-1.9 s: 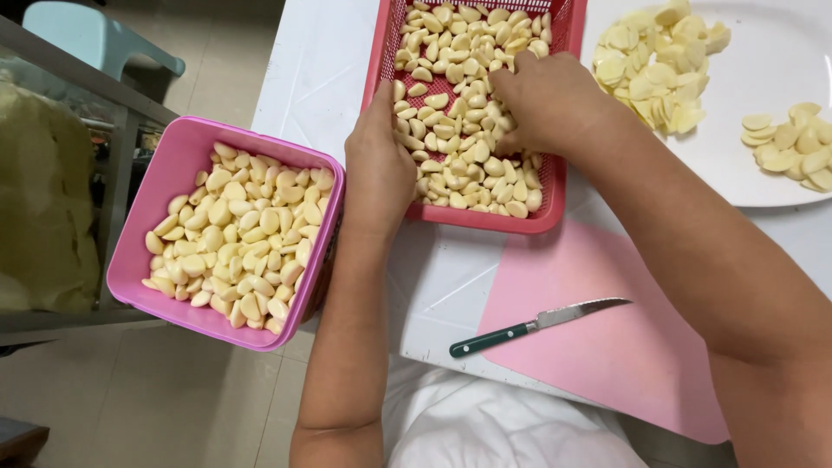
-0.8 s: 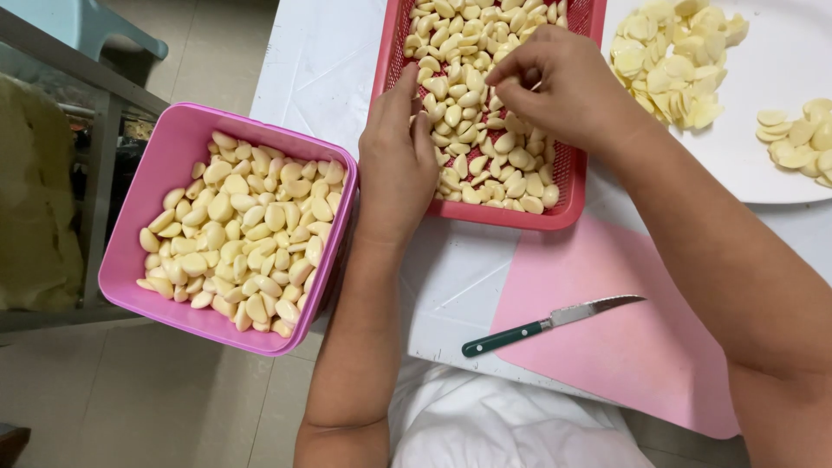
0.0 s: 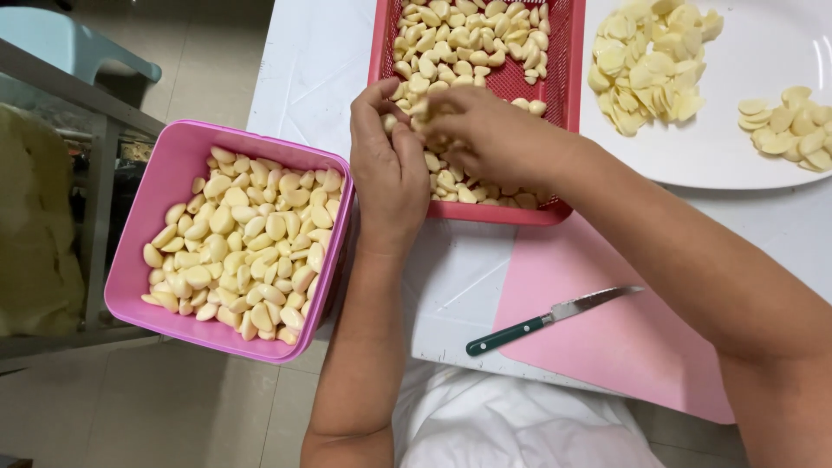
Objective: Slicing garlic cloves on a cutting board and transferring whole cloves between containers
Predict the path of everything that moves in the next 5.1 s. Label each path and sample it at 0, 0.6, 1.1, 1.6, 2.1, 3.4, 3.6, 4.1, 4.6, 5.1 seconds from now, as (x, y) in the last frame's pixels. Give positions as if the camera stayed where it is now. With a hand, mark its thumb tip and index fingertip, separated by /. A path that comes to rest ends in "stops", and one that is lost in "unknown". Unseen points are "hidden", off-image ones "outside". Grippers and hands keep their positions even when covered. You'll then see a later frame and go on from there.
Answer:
handful of peeled garlic cloves: hidden hidden hidden hidden (409, 112) (401, 112) (400, 113) (418, 112) (422, 117) (423, 136)
left hand: (394, 129)/(394, 85) (395, 123)/(370, 64) (395, 121)/(359, 59) (400, 126)/(370, 63) (413, 116)/(400, 68) (404, 119)/(406, 80) (406, 119)/(407, 82) (427, 113)/(428, 101) (435, 121)/(442, 110) (426, 116)/(437, 109)
right hand: (445, 160)/(420, 138) (464, 64)/(449, 20) (450, 122)/(455, 115) (470, 128)/(486, 113) (425, 113)/(408, 87) (474, 26)/(461, 18) (463, 31)/(454, 29) (444, 110)/(429, 87) (498, 104)/(480, 98) (499, 125)/(488, 119)

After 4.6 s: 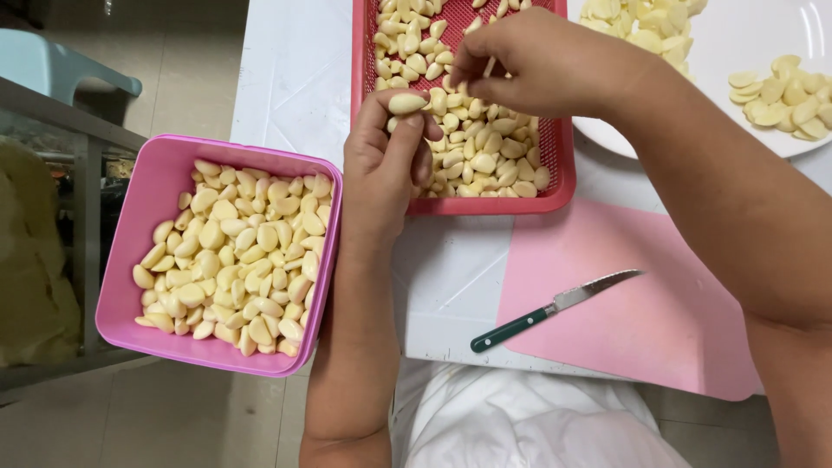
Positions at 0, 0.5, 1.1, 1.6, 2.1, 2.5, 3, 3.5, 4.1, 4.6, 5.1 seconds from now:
handful of peeled garlic cloves: (402, 113) (404, 133) (399, 128) (398, 129) (396, 129) (387, 127) (389, 126) (384, 120) (382, 123) (381, 123) (363, 138)
left hand: (416, 116)/(421, 105) (405, 112)/(416, 104) (398, 109)/(400, 95) (406, 109)/(406, 100) (412, 110)/(401, 104) (383, 105)/(384, 87) (381, 105)/(383, 83) (376, 109)/(376, 77) (373, 108)/(376, 74) (367, 109)/(374, 75) (340, 137)/(345, 84)
right hand: (479, 95)/(461, 90) (483, 116)/(472, 110) (511, 77)/(484, 72) (482, 97)/(471, 52) (447, 46)/(434, 40) (446, 41)/outside (446, 59)/(457, 53) (421, 134)/(410, 125) (478, 151)/(466, 126) (508, 91)/(495, 83) (411, 180)/(398, 171)

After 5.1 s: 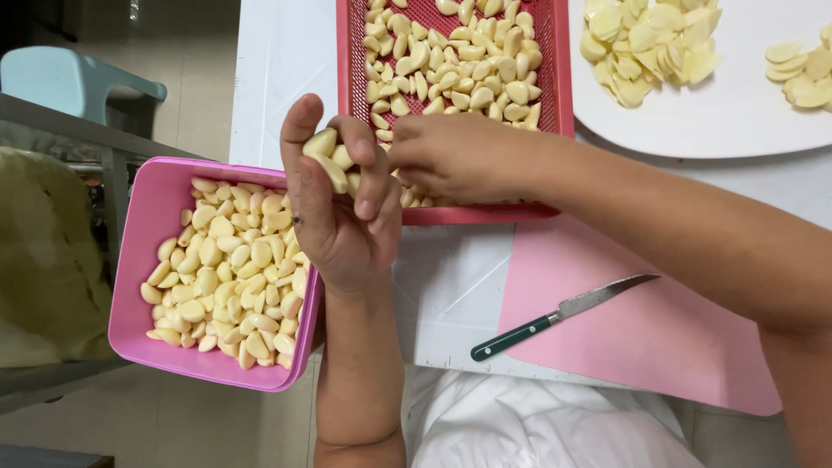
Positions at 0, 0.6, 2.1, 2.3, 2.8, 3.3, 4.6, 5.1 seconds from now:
handful of peeled garlic cloves: (334, 160) (321, 162) (336, 149) (338, 149) (370, 144) (363, 138) (197, 246) (309, 328)
left hand: (308, 162)/(311, 105) (295, 163)/(295, 108) (311, 145)/(318, 112) (314, 144)/(322, 115) (351, 136)/(363, 108) (345, 131)/(355, 103) (228, 242)/(117, 240) (327, 328)/(280, 324)
right hand: (402, 190)/(391, 179) (518, 172)/(514, 120) (434, 112)/(440, 122) (478, 135)/(459, 142) (546, 174)/(543, 179) (492, 37)/(482, 61) (464, 87)/(437, 89) (449, 108)/(412, 102)

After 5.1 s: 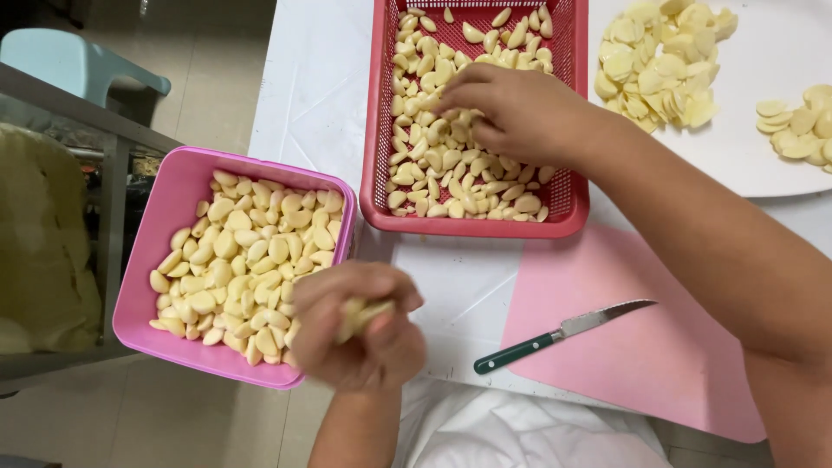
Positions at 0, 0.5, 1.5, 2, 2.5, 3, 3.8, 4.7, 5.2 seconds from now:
handful of peeled garlic cloves: (360, 316) (394, 253) (416, 261) (423, 264) (431, 262) (430, 259) (427, 261) (426, 260) (437, 262)
left hand: (373, 318)/(337, 308) (412, 252)/(398, 219) (430, 259)/(420, 227) (436, 264)/(427, 228) (446, 264)/(435, 227) (444, 259)/(434, 222) (439, 262)/(431, 225) (440, 262)/(432, 224) (458, 254)/(459, 225)
right hand: (476, 127)/(439, 119) (509, 114)/(484, 111) (434, 100)/(404, 84) (521, 94)/(501, 69) (502, 110)/(495, 89) (444, 122)/(428, 113) (508, 34)/(506, 36) (502, 81)/(511, 75) (577, 153)/(557, 148)

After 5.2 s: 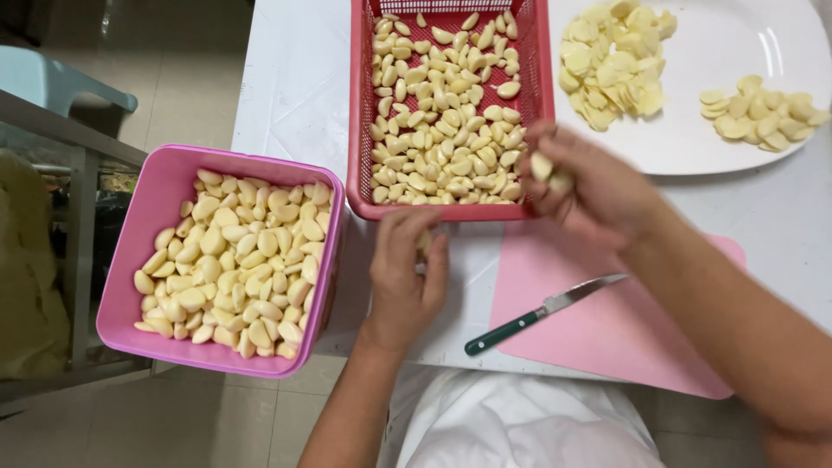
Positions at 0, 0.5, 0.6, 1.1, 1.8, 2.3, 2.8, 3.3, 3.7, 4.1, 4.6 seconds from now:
red plastic basket of garlic: (452, 99) (452, 99) (452, 99) (463, 100) (477, 160) stops
green-handled knife: (545, 309) (545, 309) (545, 309) (545, 309) (540, 272) (563, 315) (574, 313) (579, 329) (579, 334) (591, 330) (592, 327)
handful of peeled garlic cloves: (422, 247) (613, 286) (648, 293) (755, 305) (677, 272) (657, 256) stops
single peeled garlic clove: hidden hidden hidden hidden hidden hidden (669, 295) (619, 313) stops
left hand: (443, 237)/(442, 208) (667, 338)/(694, 300) (656, 331)/(691, 298) (536, 205)/(540, 196) (495, 309)/(525, 288) (543, 351)/(555, 311) (551, 354)/(566, 314) (545, 372)/(564, 336) (545, 378)/(567, 343) (550, 378)/(578, 345) (546, 376)/(578, 341)
right hand: (546, 140)/(528, 137) (624, 262)/(599, 255) (650, 270)/(629, 261) (725, 288)/(732, 284) (653, 264)/(656, 253) (728, 252)/(689, 226) (658, 280)/(662, 259) (616, 320)/(617, 314) (614, 314)/(620, 311) stops

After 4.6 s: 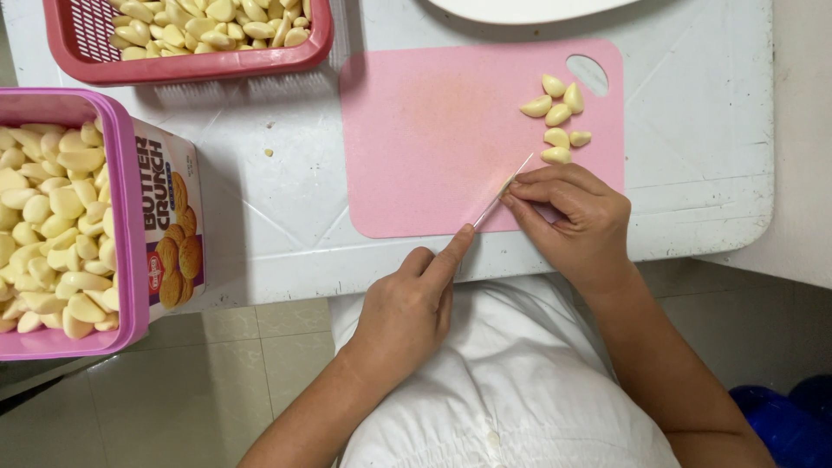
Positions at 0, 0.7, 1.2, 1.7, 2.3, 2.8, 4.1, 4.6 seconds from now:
green-handled knife: (485, 213) (490, 208) (485, 214) (491, 199) (467, 169) (468, 168) (462, 161) (466, 174)
single peeled garlic clove: (508, 189) (509, 187) (509, 188) (505, 184) (492, 145) stops
left hand: (441, 275)/(468, 232) (447, 270)/(472, 227) (441, 276)/(467, 231) (441, 267)/(466, 220) (431, 238)/(453, 188) (430, 240)/(455, 192) (426, 231)/(449, 185) (422, 249)/(453, 196)
right hand: (505, 191)/(508, 189) (508, 191)/(512, 192) (508, 191)/(513, 193) (506, 189)/(511, 189) (492, 149)/(494, 146) stops

